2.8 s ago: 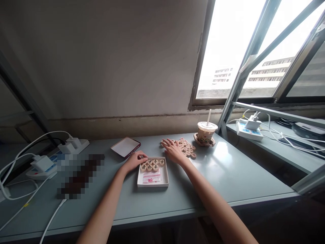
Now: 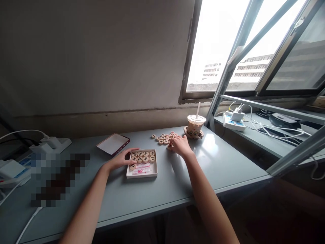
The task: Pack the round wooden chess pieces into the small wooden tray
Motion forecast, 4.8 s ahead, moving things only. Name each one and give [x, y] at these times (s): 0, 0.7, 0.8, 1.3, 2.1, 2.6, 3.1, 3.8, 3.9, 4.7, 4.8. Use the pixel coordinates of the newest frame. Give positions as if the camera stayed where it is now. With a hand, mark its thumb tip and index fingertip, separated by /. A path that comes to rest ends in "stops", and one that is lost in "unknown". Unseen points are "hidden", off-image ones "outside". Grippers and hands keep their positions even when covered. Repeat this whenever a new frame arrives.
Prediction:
round wooden chess piece, black character: [170, 146] [139, 165] [139, 165] hidden hidden hidden hidden hidden hidden hidden hidden
round wooden chess piece, black character: hidden hidden hidden hidden hidden hidden hidden hidden hidden [152, 155] [151, 161]
left hand: [136, 162]/[139, 149] [139, 156]/[140, 150] [139, 156]/[141, 150] [142, 164]/[142, 150] [142, 163]/[143, 150] [142, 164]/[142, 150] [141, 163]/[141, 150] [141, 162]/[142, 150] [141, 159]/[142, 151] [146, 162]/[145, 151] [146, 163]/[145, 151]
right hand: [171, 147]/[171, 146] [140, 168]/[140, 161] [139, 167]/[139, 160] [162, 145]/[160, 142] [144, 174]/[142, 165] [144, 174]/[144, 168] [145, 174]/[143, 167] [146, 168]/[145, 165] [147, 161]/[146, 158] [153, 156]/[153, 153] [153, 163]/[152, 159]

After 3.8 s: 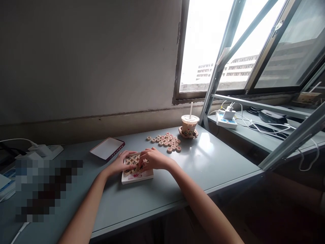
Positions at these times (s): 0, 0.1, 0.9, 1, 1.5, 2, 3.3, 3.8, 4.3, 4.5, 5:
round wooden chess piece, black character: hidden hidden [147, 157] [146, 164] [147, 167] [146, 165] stops
round wooden chess piece, black character: hidden hidden hidden hidden hidden hidden hidden [150, 147] [135, 171] [135, 173] [134, 174]
left hand: [136, 165]/[137, 153] [137, 163]/[137, 154] [141, 165]/[140, 153] [141, 166]/[140, 154] [141, 165]/[140, 153] [131, 154]/[130, 156] [131, 154]/[130, 156] [128, 154]/[128, 156] stops
right hand: [141, 171]/[140, 168] [142, 164]/[141, 161] [148, 158]/[148, 155] [148, 166]/[147, 162] [146, 166]/[143, 159] [154, 146]/[152, 144] [151, 145]/[149, 140] [148, 149]/[147, 146] [136, 176]/[134, 170] [136, 175]/[140, 174] [150, 144]/[150, 137]

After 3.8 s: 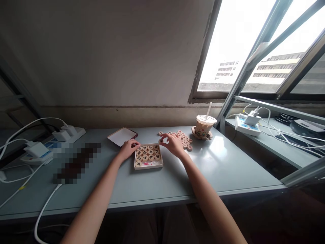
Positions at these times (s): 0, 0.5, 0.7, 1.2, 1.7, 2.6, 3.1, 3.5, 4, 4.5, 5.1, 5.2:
round wooden chess piece, black character: [161, 142] [146, 161] [145, 163] stops
round wooden chess piece, black character: [160, 134] [160, 134] [160, 134] [160, 134] [164, 136] [152, 161] [153, 164] stops
round wooden chess piece, black character: hidden hidden hidden hidden hidden [170, 133] [169, 136] [168, 139] [166, 147] [158, 161] [163, 165] [163, 165]
right hand: [160, 143]/[159, 140] [147, 165]/[146, 159] [147, 165]/[151, 164] [162, 139]/[162, 131] [163, 141]/[161, 137] [154, 163]/[154, 160] [162, 140]/[162, 139] [167, 140]/[167, 136] [164, 149]/[162, 147] [158, 164]/[154, 160] [163, 142]/[163, 136] [166, 139]/[169, 131]

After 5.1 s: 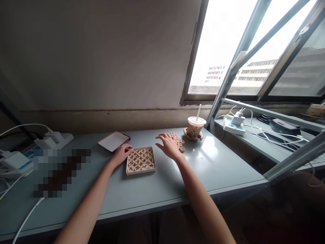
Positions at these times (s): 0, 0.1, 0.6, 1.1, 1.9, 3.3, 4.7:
shallow square tray: [141, 161] [141, 160] [142, 163] [146, 164] stops
round wooden chess piece, red character: hidden hidden hidden [165, 143] [144, 152] [137, 154] [136, 152]
left hand: [134, 148]/[133, 150] [134, 148]/[133, 150] [136, 149]/[137, 150] [139, 150]/[139, 152] [140, 151]/[140, 152] stops
right hand: [156, 145]/[156, 139] [159, 142]/[162, 133] [164, 144]/[162, 141] [165, 144]/[161, 143] [149, 150]/[142, 148] [143, 153]/[139, 153] [150, 151]/[150, 149]

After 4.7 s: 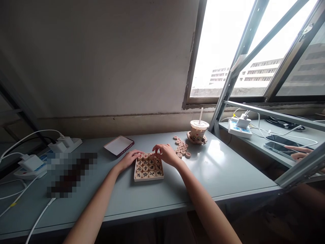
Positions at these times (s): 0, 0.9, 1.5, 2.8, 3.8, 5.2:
round wooden chess piece, red character: hidden [173, 152] [157, 155] hidden hidden hidden
left hand: [142, 153]/[145, 154] [140, 153]/[142, 152] [139, 163]/[132, 171] [139, 151]/[136, 163] [143, 155]/[135, 164] [138, 162]/[134, 169]
right hand: [153, 154]/[153, 153] [175, 159]/[176, 152] [157, 157]/[157, 155] [155, 149]/[151, 146] [146, 158]/[145, 153] [152, 159]/[153, 155]

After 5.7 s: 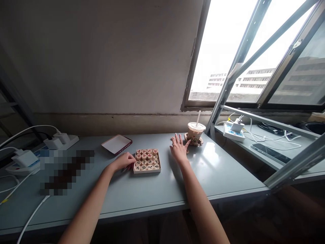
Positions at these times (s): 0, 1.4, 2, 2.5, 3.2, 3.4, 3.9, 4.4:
round wooden chess piece, red character: hidden hidden [169, 146] [164, 147] [138, 162] stops
round wooden chess piece, red character: hidden hidden hidden hidden hidden [173, 151] [144, 159] [144, 160]
right hand: [171, 145]/[172, 138] [161, 148]/[161, 144] [169, 147]/[169, 142] [162, 147]/[162, 145] [158, 150]/[158, 146] [173, 151]/[171, 149] [145, 162]/[143, 158] [148, 162]/[148, 162]

